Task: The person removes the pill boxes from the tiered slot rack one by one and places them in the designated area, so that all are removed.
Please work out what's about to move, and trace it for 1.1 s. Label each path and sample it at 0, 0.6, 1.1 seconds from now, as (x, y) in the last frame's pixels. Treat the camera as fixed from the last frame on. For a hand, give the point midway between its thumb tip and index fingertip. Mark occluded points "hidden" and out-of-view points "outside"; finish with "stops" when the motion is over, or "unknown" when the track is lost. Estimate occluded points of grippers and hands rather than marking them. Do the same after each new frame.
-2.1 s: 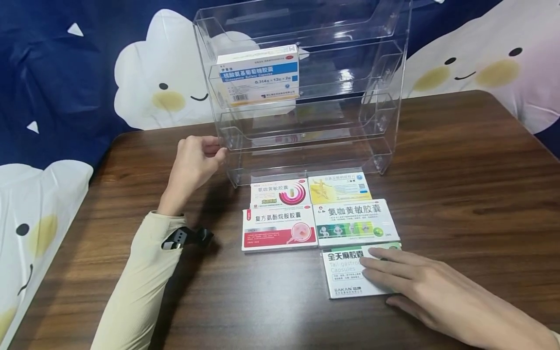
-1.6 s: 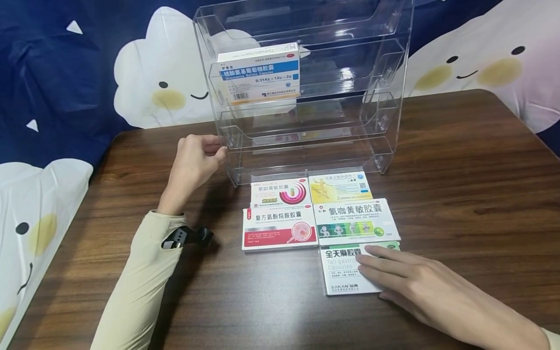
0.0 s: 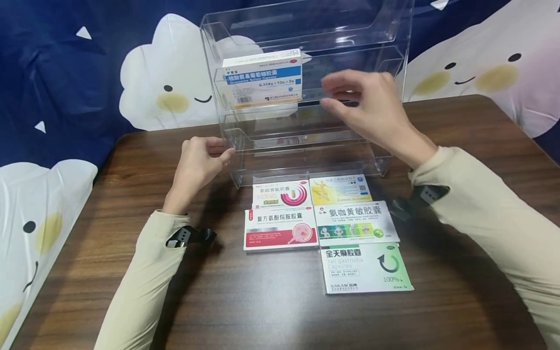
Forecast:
right hand: (330, 95) (310, 72) unknown

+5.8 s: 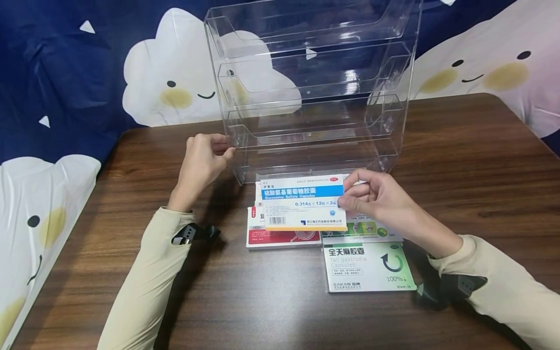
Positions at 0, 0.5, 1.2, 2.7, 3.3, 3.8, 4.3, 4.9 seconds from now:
blue and white pill box with orange stripe: (304, 204) (301, 219) (298, 233) (295, 255) (292, 269) (286, 277) stops
right hand: (348, 199) (343, 212) (339, 220) (331, 238) (324, 251) (318, 259) (311, 302) (310, 304)

